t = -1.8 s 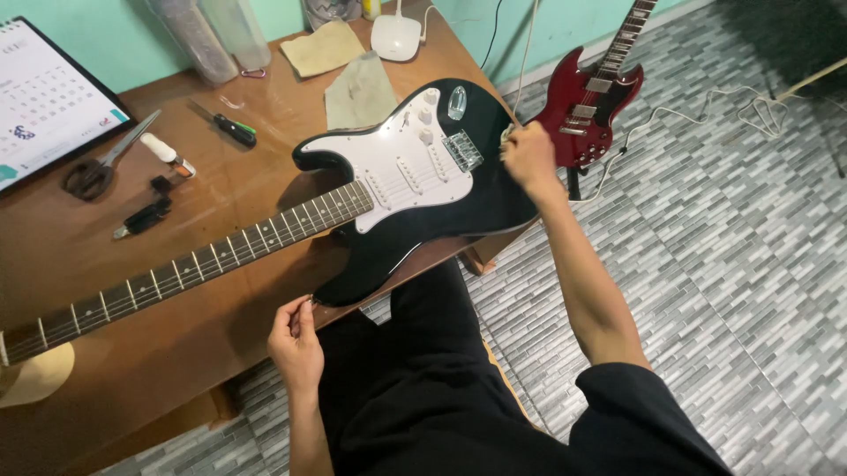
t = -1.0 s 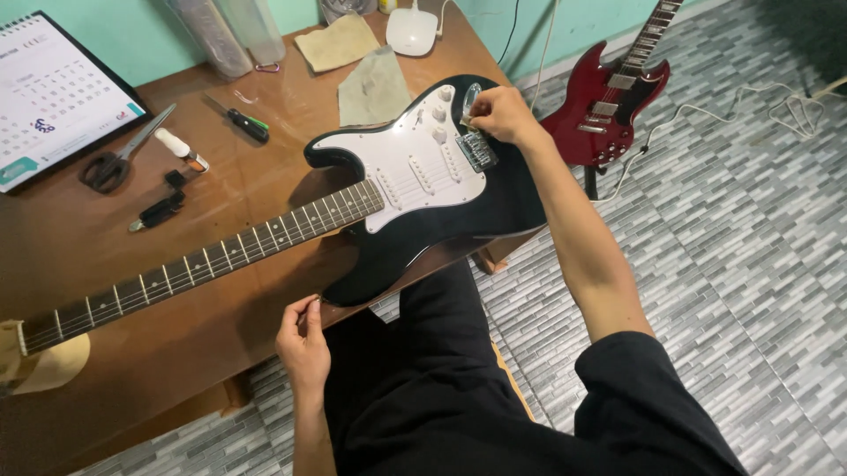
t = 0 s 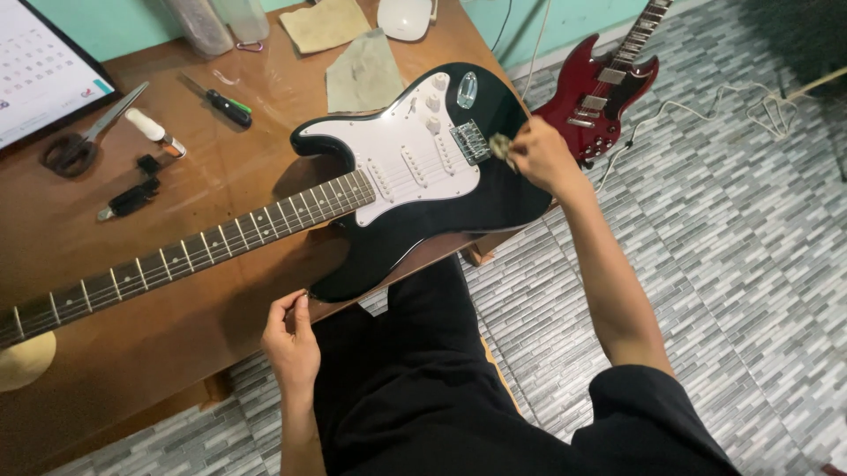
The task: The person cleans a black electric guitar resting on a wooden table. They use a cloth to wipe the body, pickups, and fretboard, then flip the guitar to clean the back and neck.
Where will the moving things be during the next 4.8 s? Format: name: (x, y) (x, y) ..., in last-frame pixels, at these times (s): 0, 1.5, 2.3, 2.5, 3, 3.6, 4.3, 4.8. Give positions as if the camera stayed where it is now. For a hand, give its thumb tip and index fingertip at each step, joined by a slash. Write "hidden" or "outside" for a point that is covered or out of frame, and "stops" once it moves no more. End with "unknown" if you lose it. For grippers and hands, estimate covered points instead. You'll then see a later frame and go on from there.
small crumpled beige cloth: (502, 147) (518, 157) (487, 195) (514, 135) (488, 133) (529, 120) (535, 122) (534, 106)
right hand: (504, 154)/(511, 156) (516, 161)/(515, 153) (499, 209)/(495, 197) (520, 140)/(516, 138) (495, 144)/(490, 143) (529, 122)/(527, 121) (536, 129)/(524, 118) (546, 114)/(540, 122)

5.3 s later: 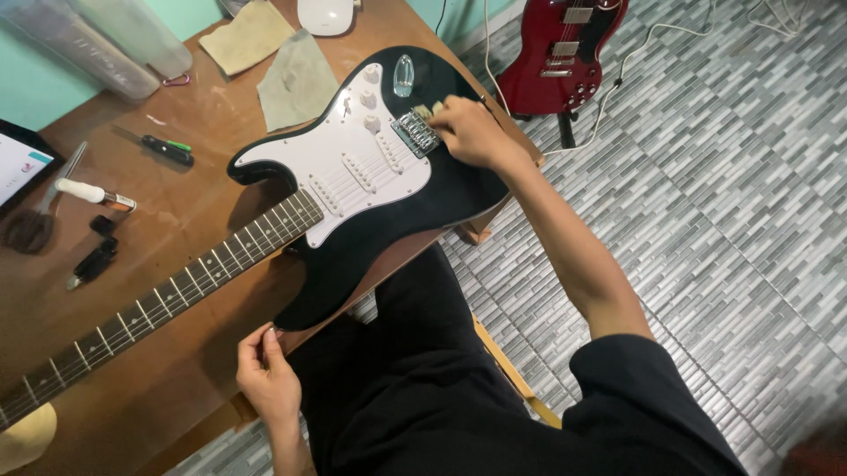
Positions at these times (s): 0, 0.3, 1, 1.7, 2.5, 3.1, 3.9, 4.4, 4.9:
small crumpled beige cloth: (427, 112) (442, 143) (436, 171) (470, 137) (407, 101) (422, 92) (384, 114) (389, 62) (386, 55)
right hand: (435, 129)/(426, 129) (449, 158)/(449, 160) (449, 189)/(427, 180) (473, 147)/(468, 141) (417, 104)/(405, 103) (431, 94)/(420, 91) (388, 105)/(380, 112) (399, 57)/(391, 60) (396, 44)/(391, 42)

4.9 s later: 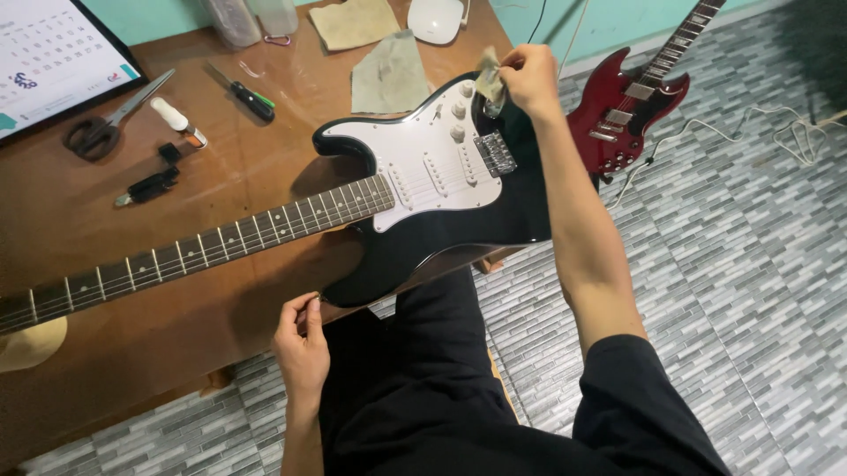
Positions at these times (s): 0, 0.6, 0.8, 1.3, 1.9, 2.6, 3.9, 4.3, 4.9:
small crumpled beige cloth: (490, 77) (511, 70) (480, 81) (492, 108) (483, 130) (481, 125) stops
right hand: (502, 69)/(498, 66) (516, 74)/(515, 60) (483, 85)/(481, 93) (500, 109)/(495, 109) (492, 126)/(484, 125) (491, 132)/(483, 126) (486, 129)/(486, 120) (490, 135)/(483, 121) (497, 119)/(481, 127)

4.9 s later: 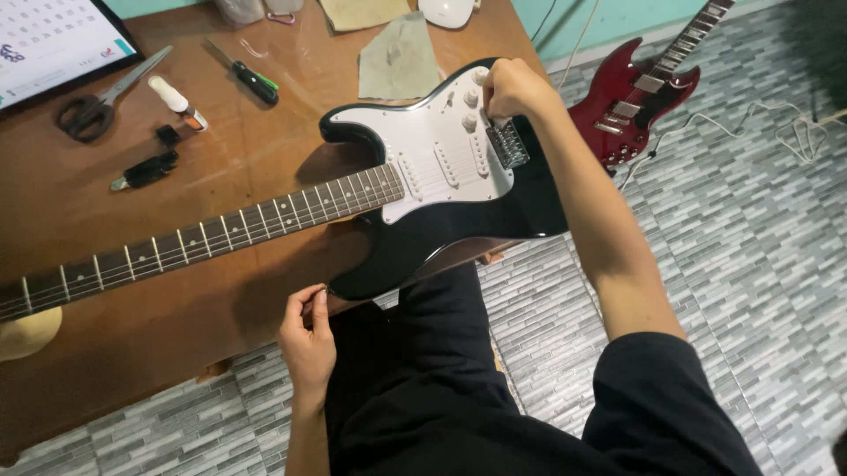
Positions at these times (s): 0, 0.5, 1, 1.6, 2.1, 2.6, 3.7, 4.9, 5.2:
small crumpled beige cloth: (487, 114) (498, 119) (506, 101) (491, 123) (480, 119) (482, 120) (486, 120) (492, 133) (499, 68)
right hand: (509, 109)/(492, 117) (499, 119)/(501, 113) (521, 81)/(507, 78) (489, 123)/(501, 116) (504, 113)/(501, 108) (499, 108)/(490, 93) (509, 111)/(502, 102) (499, 115)/(487, 117) (524, 55)/(515, 55)

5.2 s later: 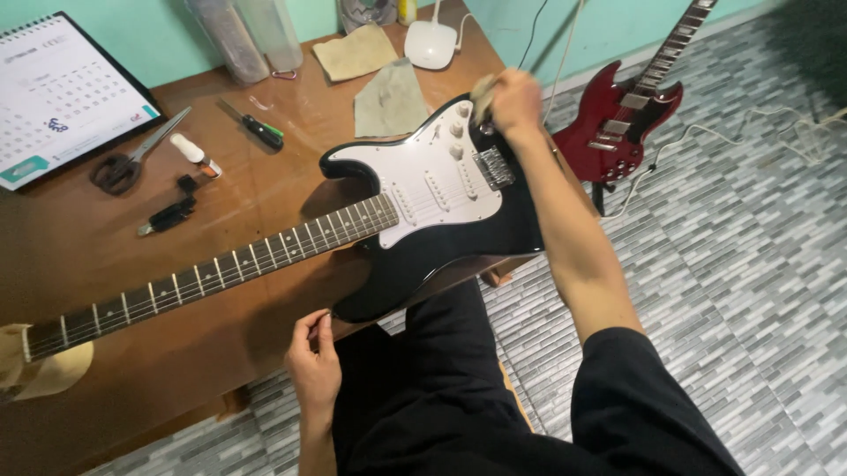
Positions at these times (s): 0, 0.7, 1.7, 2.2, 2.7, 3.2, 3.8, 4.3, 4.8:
small crumpled beige cloth: (482, 98) (480, 121) (480, 139) (468, 129) (465, 109) (492, 86) (472, 104) (473, 107) (469, 118)
right hand: (503, 84)/(495, 85) (476, 119)/(479, 114) (485, 141)/(489, 131) (485, 134)/(479, 140) (473, 107)/(475, 118) (503, 71)/(500, 77) (479, 110)/(478, 119) (473, 104)/(477, 118) (482, 114)/(471, 121)

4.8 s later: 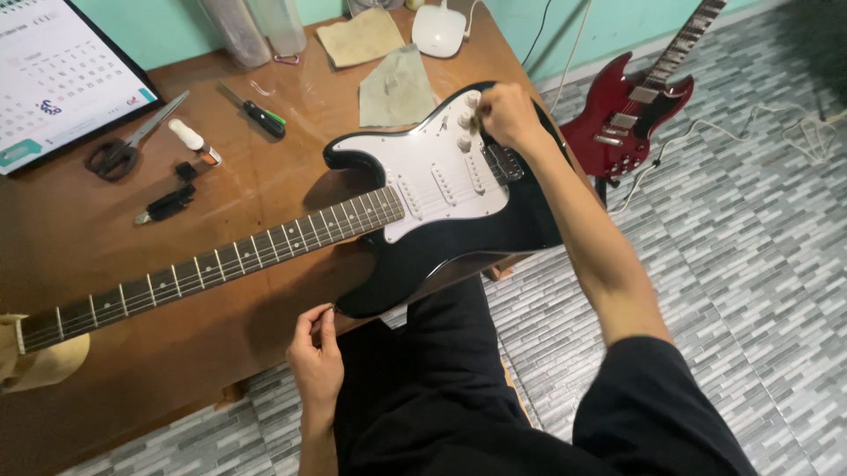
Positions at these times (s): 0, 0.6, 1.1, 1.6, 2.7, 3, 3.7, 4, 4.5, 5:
small crumpled beige cloth: (478, 114) (511, 116) (503, 133) (494, 87) (479, 83) (463, 101) (461, 98) (459, 116) (458, 134) (472, 89)
right hand: (492, 111)/(480, 117) (532, 113)/(524, 113) (519, 137)/(508, 139) (501, 84)/(491, 79) (490, 81)/(481, 87) (479, 98)/(464, 100) (467, 100)/(466, 105) (473, 113)/(467, 122) (461, 136)/(476, 146) (468, 84)/(476, 82)

